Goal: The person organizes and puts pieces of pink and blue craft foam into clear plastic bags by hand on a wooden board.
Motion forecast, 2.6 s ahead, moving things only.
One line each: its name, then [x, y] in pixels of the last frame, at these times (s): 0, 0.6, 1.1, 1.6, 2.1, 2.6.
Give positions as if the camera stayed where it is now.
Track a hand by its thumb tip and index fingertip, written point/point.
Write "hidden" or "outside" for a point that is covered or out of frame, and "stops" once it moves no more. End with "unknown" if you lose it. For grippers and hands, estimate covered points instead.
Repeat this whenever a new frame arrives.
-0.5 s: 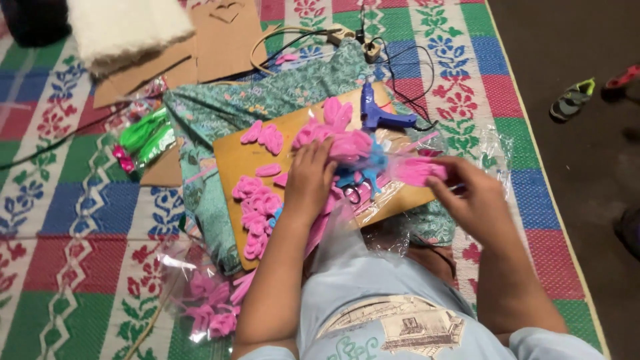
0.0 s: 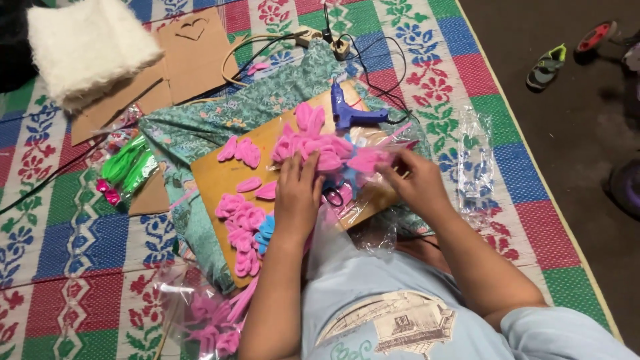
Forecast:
clear plastic bag of pink foam pieces: [328, 152] [322, 151] [313, 146] [354, 202] [350, 195] [335, 186]
left hand: [324, 179]/[318, 152] [323, 182]/[314, 155] [306, 176]/[283, 150] [334, 227]/[327, 165] [334, 231]/[328, 189] [330, 217]/[307, 173]
right hand: [377, 168]/[384, 157] [391, 148]/[362, 173] [364, 133]/[344, 138] [391, 149]/[378, 170] [398, 154]/[389, 149] [349, 165]/[337, 148]

